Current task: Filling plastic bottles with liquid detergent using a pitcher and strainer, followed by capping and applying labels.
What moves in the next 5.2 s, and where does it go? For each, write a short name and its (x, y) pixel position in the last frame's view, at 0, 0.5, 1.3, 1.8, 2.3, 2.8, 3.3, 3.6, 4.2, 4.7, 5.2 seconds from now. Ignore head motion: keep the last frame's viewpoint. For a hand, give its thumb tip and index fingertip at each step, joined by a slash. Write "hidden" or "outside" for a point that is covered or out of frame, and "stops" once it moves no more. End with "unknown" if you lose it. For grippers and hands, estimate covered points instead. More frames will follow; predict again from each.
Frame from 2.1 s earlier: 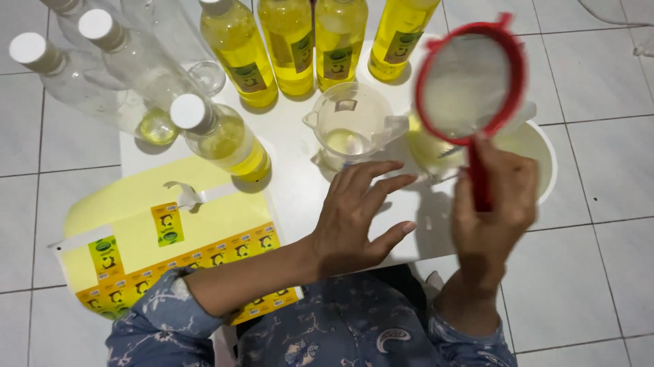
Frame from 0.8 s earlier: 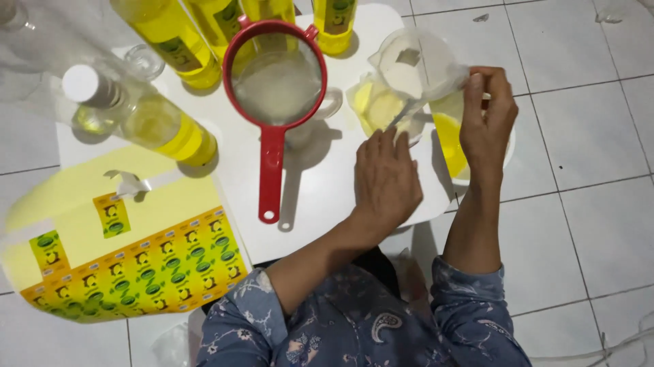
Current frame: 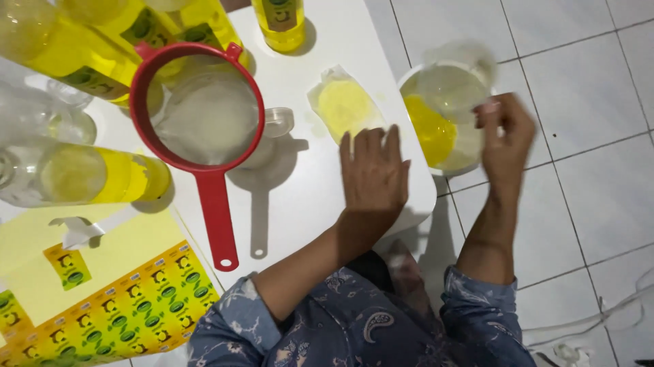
red plastic strainer: (199, 117) (199, 117) (199, 117) (199, 117) (199, 117) (199, 117) (199, 117) (199, 117) (199, 117) (199, 117) (241, 84)
tall clear plastic pitcher: (455, 84) (428, 109) (460, 103) (483, 99) (499, 139) (510, 165) (501, 154) (499, 157) (533, 97) (479, 18) (472, 5)
left hand: (406, 160)/(392, 128) (435, 139)/(438, 127) (443, 129)/(436, 123) (470, 138)/(442, 105) (474, 187)/(451, 165) (476, 196)/(449, 153) (473, 195)/(449, 155) (472, 201)/(451, 160) (464, 207)/(461, 136) (289, 165)/(176, 125) (267, 151)/(254, 163)
right hand: (491, 101)/(480, 110) (401, 134)/(410, 139) (428, 116)/(427, 138) (514, 121)/(498, 131) (527, 165)/(516, 178) (543, 192)/(538, 210) (527, 179)/(515, 194) (529, 184)/(524, 198) (636, 128)/(610, 114) (633, 17)/outside (605, 35)/outside

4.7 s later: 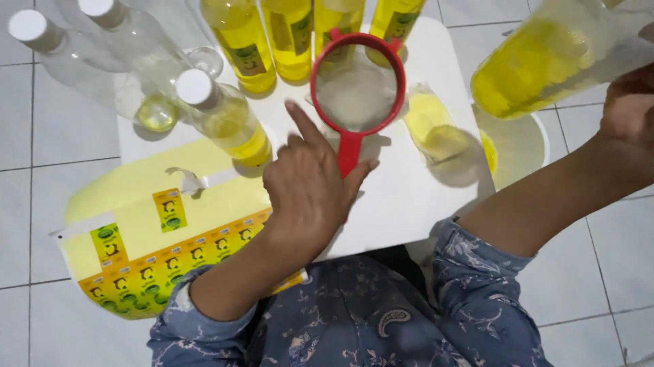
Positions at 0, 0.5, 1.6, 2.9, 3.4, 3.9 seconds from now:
red plastic strainer: (358, 90) (374, 73) (378, 68) stops
tall clear plastic pitcher: (557, 53) (557, 43) (509, 43) hidden hidden (489, 48)
left hand: (372, 156)/(285, 104) (353, 141)/(336, 151) (357, 133)/(331, 114) (357, 132)/(336, 126) stops
right hand: outside outside/(651, 38) outside unknown

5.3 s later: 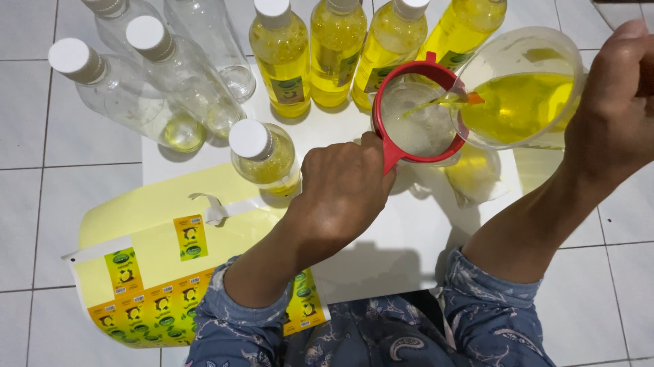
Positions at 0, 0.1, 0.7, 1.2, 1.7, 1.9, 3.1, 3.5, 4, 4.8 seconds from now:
tall clear plastic pitcher: (519, 91) (519, 90) (520, 90) (518, 91) (518, 92) (517, 91) (512, 91) (510, 92) stops
right hand: (641, 28)/(605, 58) (641, 28)/(604, 60) (641, 32)/(601, 66) (637, 33)/(599, 72) (637, 34)/(597, 74) (636, 35)/(596, 68) (624, 35)/(592, 73) (616, 36)/(586, 73) (616, 35)/(586, 75) (605, 38)/(576, 77)

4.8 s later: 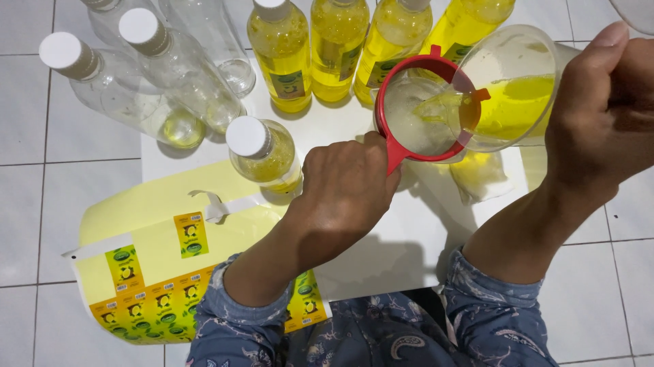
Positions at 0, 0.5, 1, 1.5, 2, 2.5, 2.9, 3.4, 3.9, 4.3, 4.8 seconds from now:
red plastic strainer: (425, 112) (425, 112) (426, 112) (426, 112) (425, 112) (425, 112) (427, 114) (429, 112) (429, 113) (420, 109) (542, 71)
tall clear plastic pitcher: (509, 88) (504, 87) (499, 87) (496, 83) (505, 76) (533, 58) (537, 62) (535, 65) (528, 76) (523, 90) (524, 122)
left hand: (394, 170)/(373, 165) (393, 171)/(371, 165) (393, 173)/(372, 172) (394, 171)/(372, 171) (395, 170)/(370, 172) (403, 174)/(367, 169) (394, 171)/(372, 174) (399, 169)/(374, 166) (394, 171)/(368, 172) (397, 167)/(362, 168) (522, 130)/(514, 156)
right hand: (615, 32)/(583, 73) (605, 34)/(577, 83) (593, 37)/(565, 99) (568, 39)/(555, 116) (543, 51)/(543, 126) (503, 77)/(527, 147) (498, 103)/(512, 154) (548, 84)/(554, 155) (599, 67)/(569, 138) (629, 57)/(590, 119) (612, 93)/(590, 128)

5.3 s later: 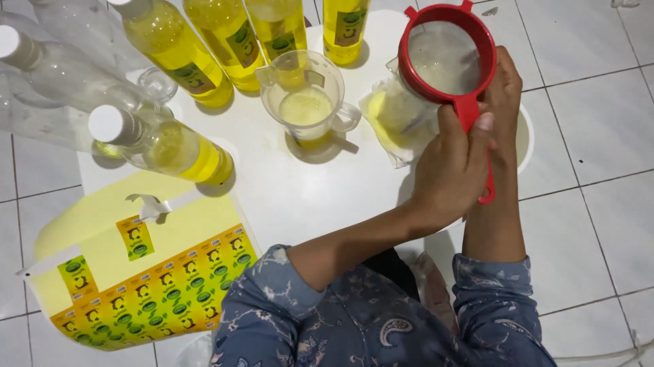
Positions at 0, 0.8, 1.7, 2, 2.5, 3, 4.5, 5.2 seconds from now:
red plastic strainer: (450, 63) (439, 52) stops
tall clear plastic pitcher: (424, 90) (355, 143) stops
small clear measuring jug: (305, 100) (305, 100) (305, 100) (305, 100) (305, 100) (305, 100) (286, 76) (309, 82)
clear unlabeled plastic bottle: (169, 149) (169, 149) (174, 139) (186, 138) (218, 133) (233, 137) (229, 143) (245, 146)
white bottle cap: (109, 124) (109, 124) (131, 113) (137, 110) (273, 177) (344, 189) (328, 196) (328, 196)
left hand: (488, 124)/(470, 116) (466, 176)/(427, 103) (235, 142)/(154, 108) (237, 144)/(188, 120) (249, 148)/(194, 113) (257, 150)/(206, 104) (254, 153)/(196, 123) (264, 160)/(210, 126)
right hand: (483, 61)/(469, 62) (532, 50)/(527, 40) (114, 119)/(142, 84) (147, 116)/(166, 102) (287, 189)/(291, 168) (347, 203)/(353, 184) (382, 24)/outside outside/(391, 5)

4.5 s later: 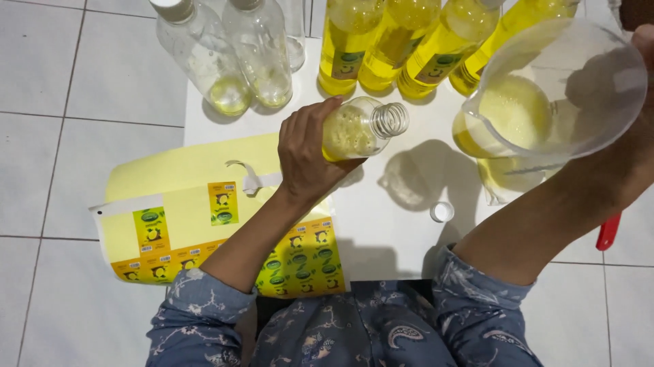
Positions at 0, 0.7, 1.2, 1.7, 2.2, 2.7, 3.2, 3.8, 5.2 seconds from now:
small clear measuring jug: (542, 100) (508, 106) (498, 112) (492, 110) (489, 109) (487, 109) (486, 109) stops
clear unlabeled plastic bottle: (358, 129) (366, 137) (370, 137) (370, 136) (368, 135) stops
left hand: (375, 147)/(338, 100) (374, 155)/(345, 107) (374, 152)/(351, 105) (371, 149)/(350, 104) (359, 147)/(347, 103) (357, 146)/(347, 103) (361, 145)/(347, 102) stops
right hand: (615, 77)/(624, 47) (607, 53)/(594, 57) (588, 58)/(582, 59) (584, 56)/(582, 58) (569, 56)/(563, 57) (565, 55)/(556, 56) (563, 55)/(552, 57) (563, 52)/(551, 52) (550, 44)/(547, 37)

